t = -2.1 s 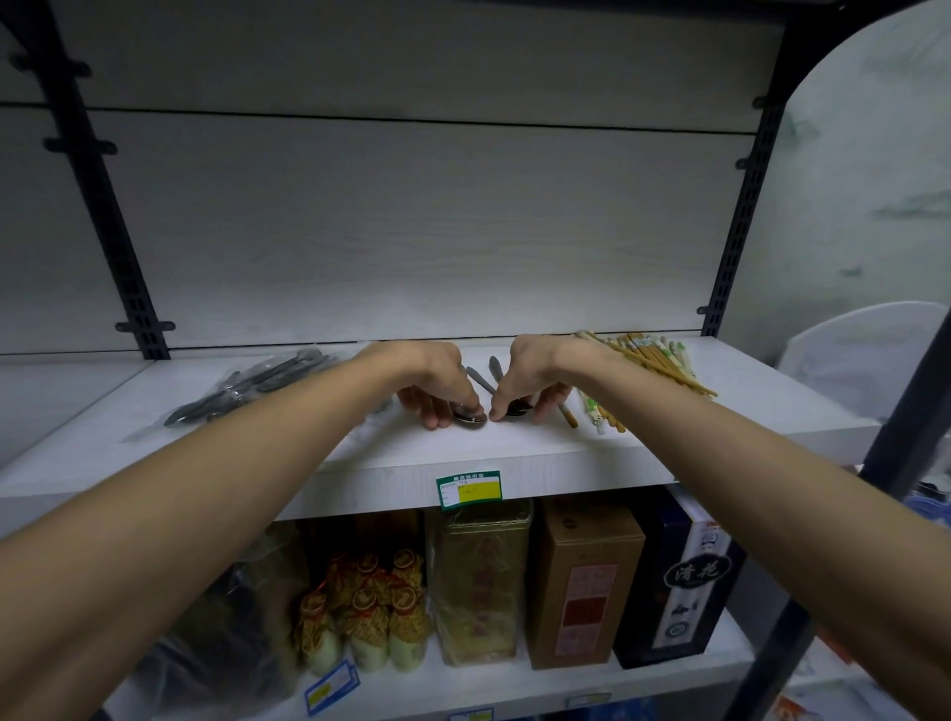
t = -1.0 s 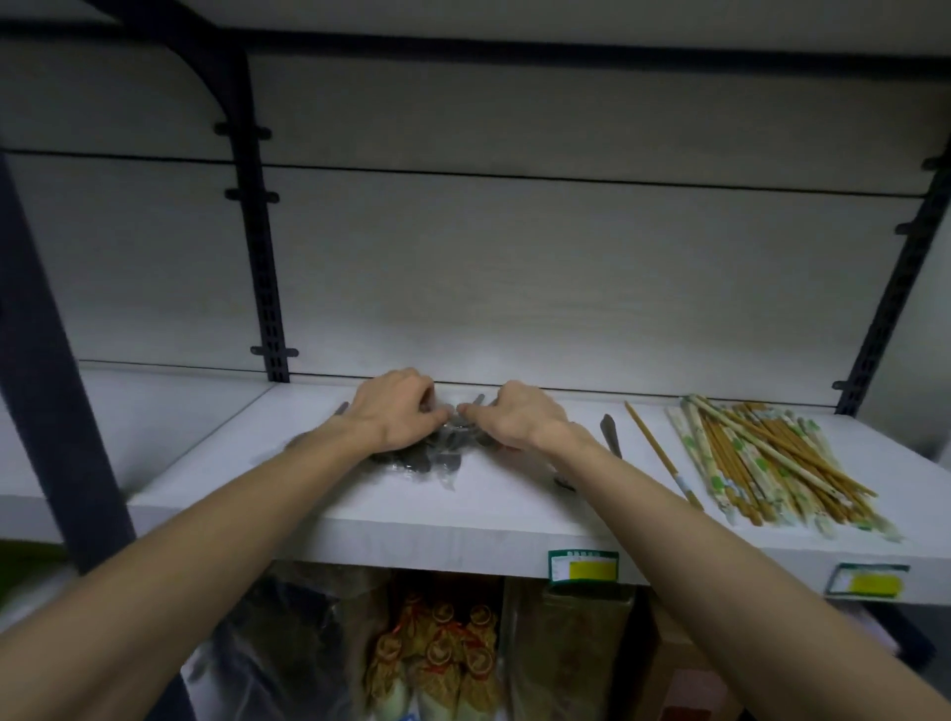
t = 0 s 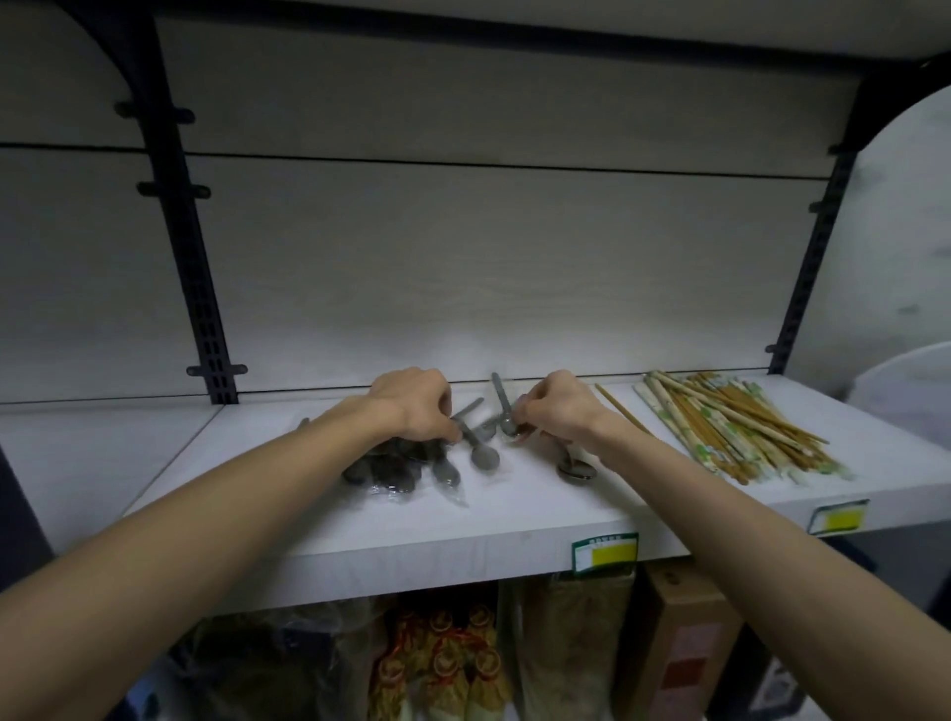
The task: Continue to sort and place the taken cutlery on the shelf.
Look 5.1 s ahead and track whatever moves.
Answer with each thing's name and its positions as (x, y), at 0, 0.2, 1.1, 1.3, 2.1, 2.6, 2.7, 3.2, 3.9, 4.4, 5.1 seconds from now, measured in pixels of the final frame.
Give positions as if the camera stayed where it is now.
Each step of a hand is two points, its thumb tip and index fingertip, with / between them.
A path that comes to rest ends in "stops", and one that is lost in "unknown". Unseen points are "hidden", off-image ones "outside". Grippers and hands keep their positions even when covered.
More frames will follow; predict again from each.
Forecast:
bunch of plastic-wrapped spoons: (398, 464) (398, 464) (398, 464) (392, 463) (336, 457) (310, 455) (315, 453) (312, 453) (260, 460) (276, 455) (276, 455)
unwrapped metal spoon: hidden hidden hidden (451, 449) (451, 449) (451, 449) (451, 449) (431, 458) (417, 458) (507, 386) (577, 416)
left hand: (462, 434)/(444, 417) (461, 426)/(441, 416) (490, 432)/(450, 427) (466, 438)/(436, 432) (421, 428)/(402, 421) (411, 405)/(380, 418) (430, 416)/(382, 425) (409, 445)/(383, 425) (377, 449)/(357, 425) (447, 432)/(432, 406) (537, 444)/(531, 460)
right hand: (512, 421)/(516, 427) (502, 448)/(506, 449) (490, 426)/(501, 428) (488, 413)/(493, 426) (460, 427)/(477, 425) (421, 395)/(439, 423) (442, 411)/(451, 417) (453, 452)/(457, 449) (431, 452)/(429, 452) (535, 372)/(532, 360) (576, 395)/(572, 397)

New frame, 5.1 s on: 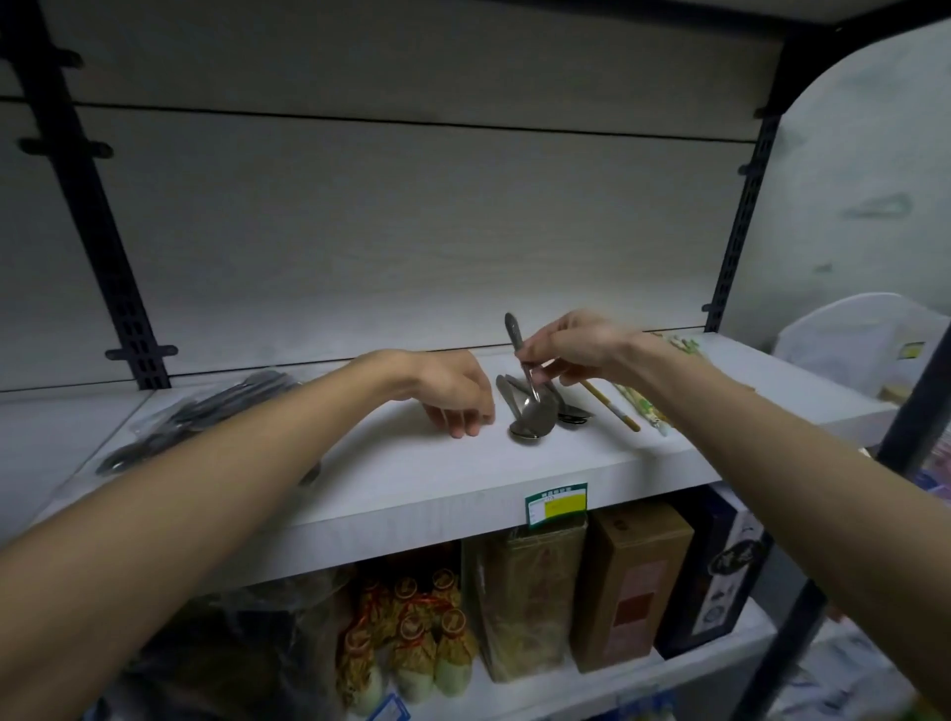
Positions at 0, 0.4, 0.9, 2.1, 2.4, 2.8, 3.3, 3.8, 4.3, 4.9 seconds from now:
unwrapped metal spoon: (529, 379) (516, 404) (517, 407) (519, 415) (518, 417) (514, 412) (523, 416) (528, 426) (535, 434) hidden
small stack of metal spoons: (519, 422) (519, 422) (519, 422) (525, 425) (525, 426) (526, 424) (529, 424) (535, 434) (545, 444) (511, 435)
small stack of dark metal spoons: (569, 412) (569, 412) (569, 412) (569, 412) (569, 412) (569, 412) (562, 404) (563, 409) (580, 425) (536, 402)
left hand: (490, 408)/(485, 424) (498, 408)/(489, 419) (500, 410)/(492, 419) (483, 423)/(482, 418) (484, 423)/(475, 420) (480, 421)/(470, 419) (509, 406)/(485, 416) (535, 419)/(506, 425) (543, 426)/(515, 433) (327, 377)/(298, 376)
right hand: (526, 357)/(522, 360) (511, 387)/(515, 389) (510, 396)/(516, 388) (510, 391)/(523, 379) (507, 412)/(528, 399) (512, 405)/(533, 396) (545, 391)/(577, 391) (550, 408)/(579, 403) (562, 420)/(588, 418) (379, 393)/(404, 402)

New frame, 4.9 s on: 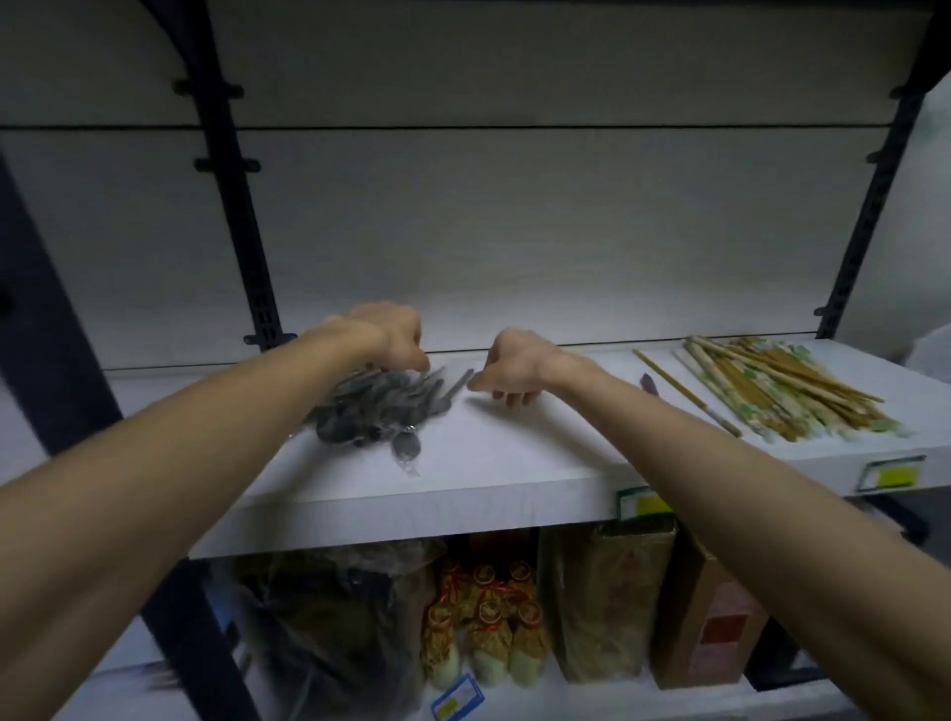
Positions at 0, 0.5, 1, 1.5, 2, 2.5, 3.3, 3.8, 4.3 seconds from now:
plastic-wrapped spoon: hidden (454, 386) (462, 390) (478, 393) (498, 388) (510, 407) (549, 433) (559, 442) (559, 442)
plastic-wrapped spoon: hidden (422, 401) (422, 401) (422, 401) (422, 401) (422, 401) (422, 401) (501, 429) (506, 440)
left hand: (427, 366)/(401, 364) (440, 386)/(401, 384) (448, 401)/(426, 394) (452, 399)/(422, 391) (448, 401)/(430, 393) (465, 394)/(459, 385) (494, 404)/(474, 406) stops
right hand: (473, 383)/(495, 394) (449, 396)/(474, 393) (454, 392)/(477, 396) (486, 397)/(490, 398) (514, 373)/(508, 381) (499, 391)/(511, 390) (524, 421)/(546, 426) (506, 421)/(522, 423) (513, 410)/(515, 417)

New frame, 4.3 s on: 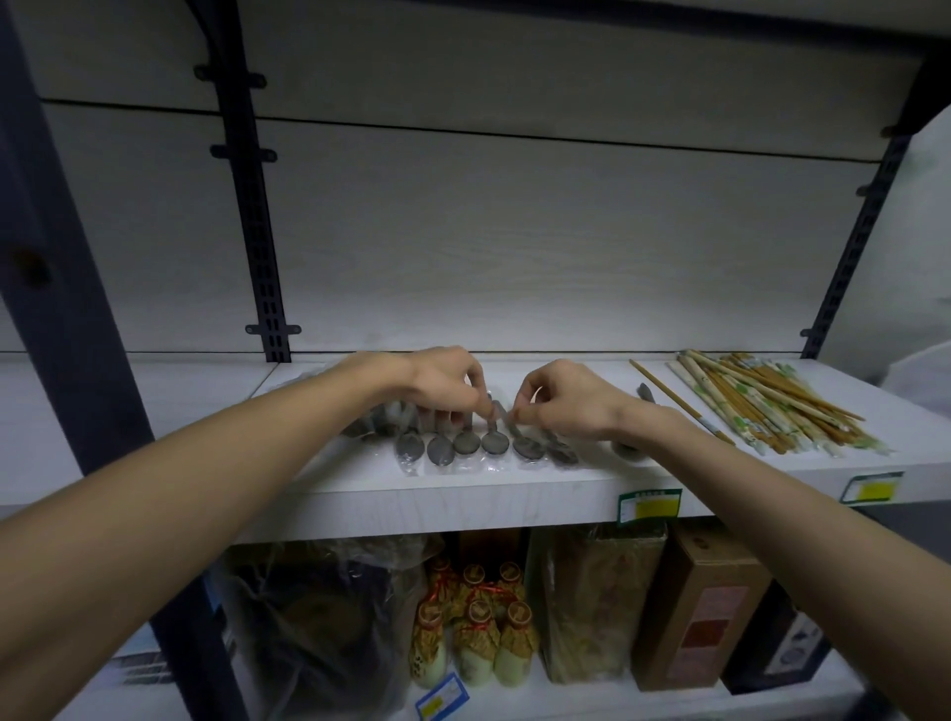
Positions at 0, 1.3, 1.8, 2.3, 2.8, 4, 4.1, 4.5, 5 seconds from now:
bunch of plastic-wrapped spoons: (369, 419) (323, 405) (334, 407) (339, 406) (339, 406) (339, 406) (339, 406) (339, 406) (291, 406)
plastic-wrapped spoon: hidden (391, 392) (474, 361) (515, 400) hidden (529, 422) (529, 422) hidden hidden
plastic-wrapped spoon: hidden hidden hidden hidden (402, 381) (474, 375) (479, 398) hidden hidden
plastic-wrapped spoon: hidden hidden hidden hidden hidden (450, 369) (450, 389) (436, 416) hidden
left hand: (498, 412)/(480, 407) (363, 389)/(342, 378) (371, 384)/(357, 379) (444, 392)/(428, 397) (371, 389)/(340, 381) (440, 348)/(441, 360) (448, 355)/(444, 369) (354, 363)/(331, 368) (333, 393)/(316, 383)
right hand: (518, 411)/(520, 419) (403, 381)/(391, 381) (471, 351)/(464, 347) (504, 383)/(511, 387) (402, 375)/(431, 387) (498, 362)/(486, 364) (497, 372)/(482, 376) (414, 358)/(421, 361) (366, 389)/(391, 391)

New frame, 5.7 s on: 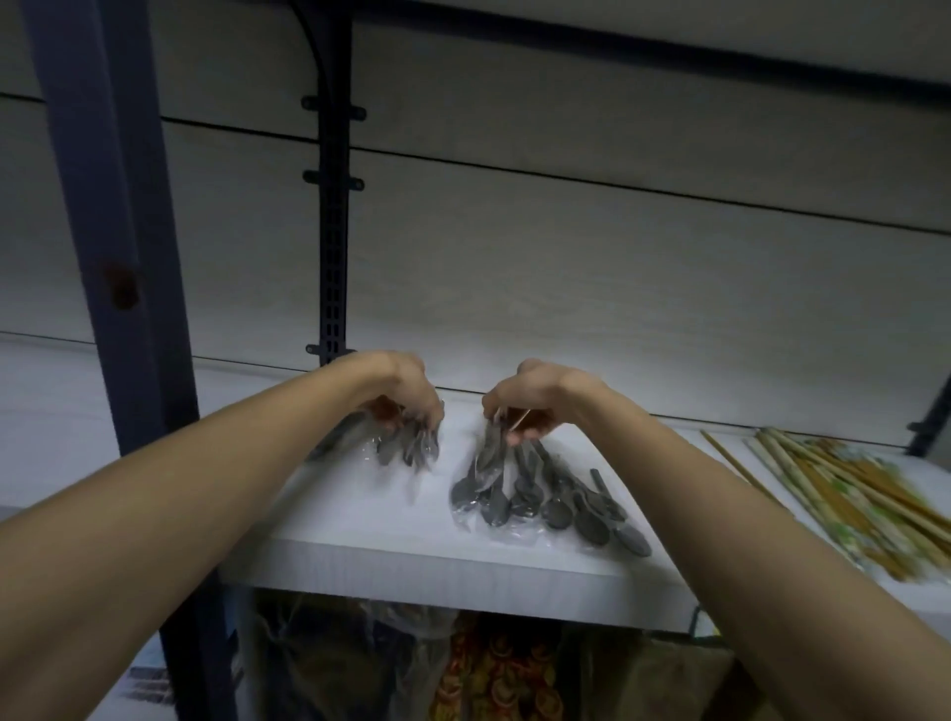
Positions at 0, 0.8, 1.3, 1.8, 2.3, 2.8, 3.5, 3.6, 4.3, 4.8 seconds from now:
bunch of plastic-wrapped spoons: (389, 437) (334, 425) (345, 439) (401, 406) (511, 437) (506, 461) (517, 480) stops
left hand: (434, 430)/(414, 420) (391, 377)/(374, 375) (388, 435)/(365, 410) (410, 370)/(410, 377) (483, 367)/(479, 378) (460, 409)/(455, 424) (445, 419)/(408, 422) (452, 422)/(412, 431) (410, 412)/(402, 421) (450, 425)/(404, 423)
right hand: (489, 413)/(501, 418) (449, 403)/(460, 409) (428, 440)/(436, 430) (411, 373)/(417, 404) (514, 400)/(511, 406) (535, 418)/(535, 426) (516, 413)/(551, 426) (512, 435)/(555, 446) (464, 412)/(492, 423) (479, 398)/(463, 402)

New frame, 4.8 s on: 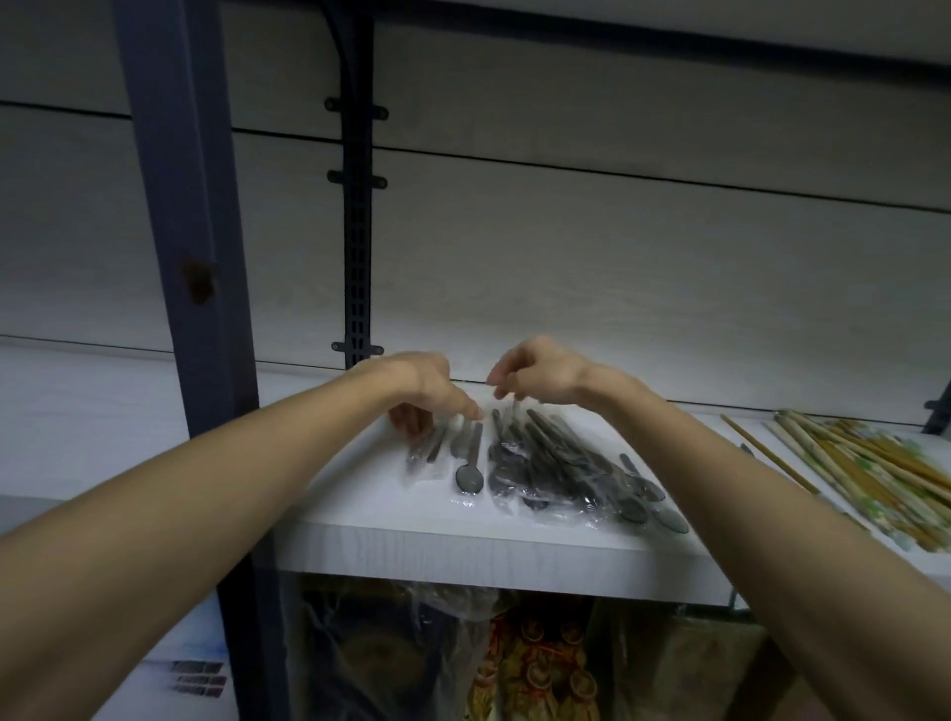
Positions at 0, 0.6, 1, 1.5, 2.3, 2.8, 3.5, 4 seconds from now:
bunch of plastic-wrapped spoons: (553, 468) (532, 471) (539, 468) (541, 471) (538, 350) (530, 387) (533, 395) (543, 400)
left hand: (482, 415)/(435, 414) (519, 417)/(499, 435) (523, 387)/(463, 376) (559, 433)/(493, 415) (567, 368)/(528, 340) (554, 381)/(521, 351) (563, 384)/(551, 367) (575, 385)/(552, 379)
right hand: (508, 388)/(492, 392) (530, 419)/(533, 416) (561, 411)/(615, 417) (540, 471)/(589, 473) (539, 405)/(540, 373) (540, 416)/(533, 385) (512, 434)/(511, 394) (559, 386)/(542, 382)

